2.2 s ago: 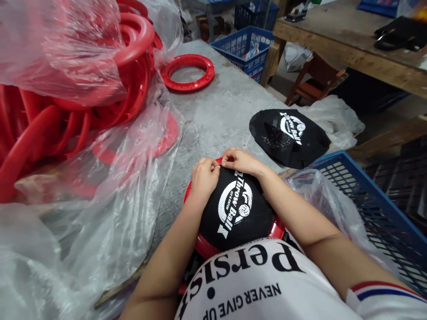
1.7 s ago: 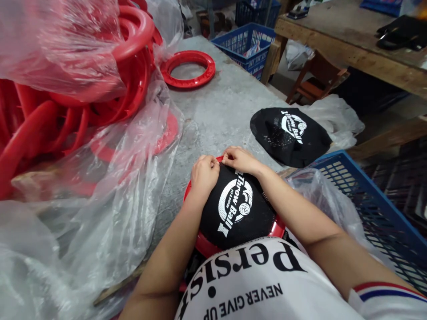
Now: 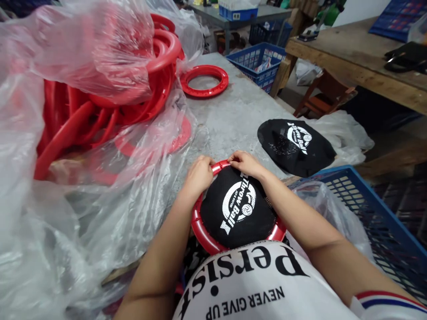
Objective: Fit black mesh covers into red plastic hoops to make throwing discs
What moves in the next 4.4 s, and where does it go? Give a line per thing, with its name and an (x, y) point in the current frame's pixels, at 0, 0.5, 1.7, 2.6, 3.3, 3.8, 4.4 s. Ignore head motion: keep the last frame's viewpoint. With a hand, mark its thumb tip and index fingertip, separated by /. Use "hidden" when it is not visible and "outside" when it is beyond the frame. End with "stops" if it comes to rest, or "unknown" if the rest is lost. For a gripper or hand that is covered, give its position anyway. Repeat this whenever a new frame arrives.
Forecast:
left hand: (207, 167)/(216, 165) (220, 180)/(217, 173) (225, 173)/(224, 169) (219, 167)/(220, 170) (218, 167)/(220, 170) (226, 170)/(223, 173) (217, 172)/(218, 175)
right hand: (232, 163)/(229, 163) (222, 163)/(220, 164) (226, 161)/(227, 164) (229, 167)/(230, 168) (230, 164)/(231, 166) (230, 164)/(227, 162) (225, 166)/(221, 166)

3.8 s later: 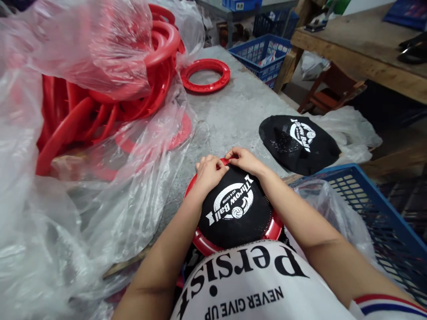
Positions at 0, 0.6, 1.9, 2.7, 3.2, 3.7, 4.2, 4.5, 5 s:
left hand: (226, 168)/(223, 170) (216, 169)/(217, 172) (211, 166)/(212, 169) (211, 171)/(214, 172) (226, 174)/(226, 174) (231, 174)/(228, 169) (226, 165)/(226, 169) stops
right hand: (230, 161)/(226, 159) (225, 163)/(221, 163) (221, 162)/(222, 166) (232, 161)/(232, 161) (241, 170)/(240, 167) (242, 170)/(240, 168) (241, 170)/(240, 168) (239, 167)/(238, 164) (234, 164)/(235, 169)

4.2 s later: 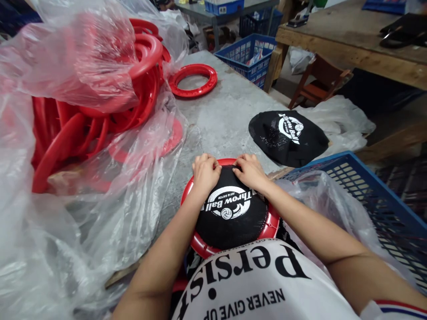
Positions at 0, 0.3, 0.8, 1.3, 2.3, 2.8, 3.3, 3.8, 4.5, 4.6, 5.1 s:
left hand: (218, 166)/(218, 169) (217, 166)/(217, 169) (216, 166)/(216, 169) (215, 165)/(216, 168) (214, 165)/(216, 167) (203, 169)/(210, 170) (214, 178)/(212, 177) (214, 176)/(214, 175) (209, 167)/(209, 170) stops
right hand: (234, 169)/(233, 167) (231, 166)/(230, 163) (226, 163)/(228, 168) (226, 161)/(227, 166) (227, 160)/(228, 165) (227, 160)/(226, 163) (217, 168)/(216, 168) (217, 166)/(220, 167) (217, 164)/(219, 166) stops

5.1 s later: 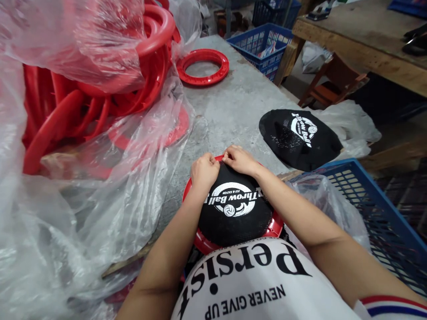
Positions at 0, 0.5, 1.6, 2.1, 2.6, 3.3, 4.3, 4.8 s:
left hand: (215, 162)/(214, 166) (216, 164)/(216, 162) (209, 167)/(211, 164) (206, 166)/(208, 158) (205, 168)/(208, 159) (206, 165)/(213, 162) (221, 163)/(224, 165) (217, 162)/(219, 165)
right hand: (224, 158)/(224, 161) (226, 157)/(225, 160) (217, 164)/(218, 165) (216, 159)/(217, 162) (216, 158)/(217, 162) (232, 159)/(230, 156) stops

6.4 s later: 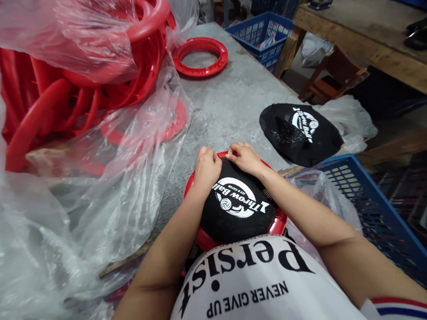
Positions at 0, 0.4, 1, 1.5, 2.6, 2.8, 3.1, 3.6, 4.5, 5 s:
right hand: (227, 155)/(229, 158) (228, 155)/(230, 159) (231, 150)/(228, 148) (221, 158)/(219, 160) (220, 154)/(220, 158) (219, 154)/(220, 157) (219, 154)/(220, 157) (221, 152)/(221, 156) (232, 153)/(231, 153) (223, 159)/(225, 163)

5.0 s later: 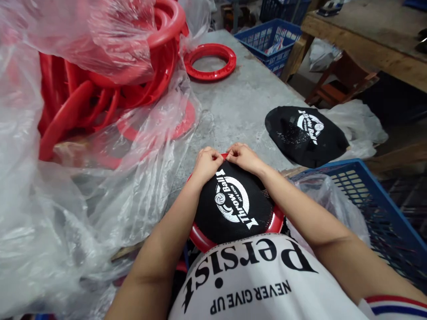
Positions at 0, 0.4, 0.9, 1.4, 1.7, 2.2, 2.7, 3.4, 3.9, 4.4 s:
red hoop with black mesh cover: (234, 202) (234, 201) (234, 201) (235, 200) (235, 200) (235, 200) (233, 202) (229, 187) (223, 165) (221, 167)
left hand: (220, 158)/(221, 161) (217, 158)/(220, 161) (216, 158)/(219, 162) (216, 154)/(218, 157) (208, 153)/(214, 152) (213, 163)/(217, 159) (201, 164)/(205, 159) (212, 227)/(210, 204) (207, 201)/(210, 183) (214, 205)/(211, 187)
right hand: (229, 157)/(231, 160) (228, 157)/(230, 160) (228, 157)/(230, 161) (230, 156)/(228, 155) (232, 152)/(229, 152) (233, 152)/(229, 151) (236, 145)/(235, 143) (270, 205)/(268, 179) (309, 210)/(299, 214) (267, 146)/(259, 149)

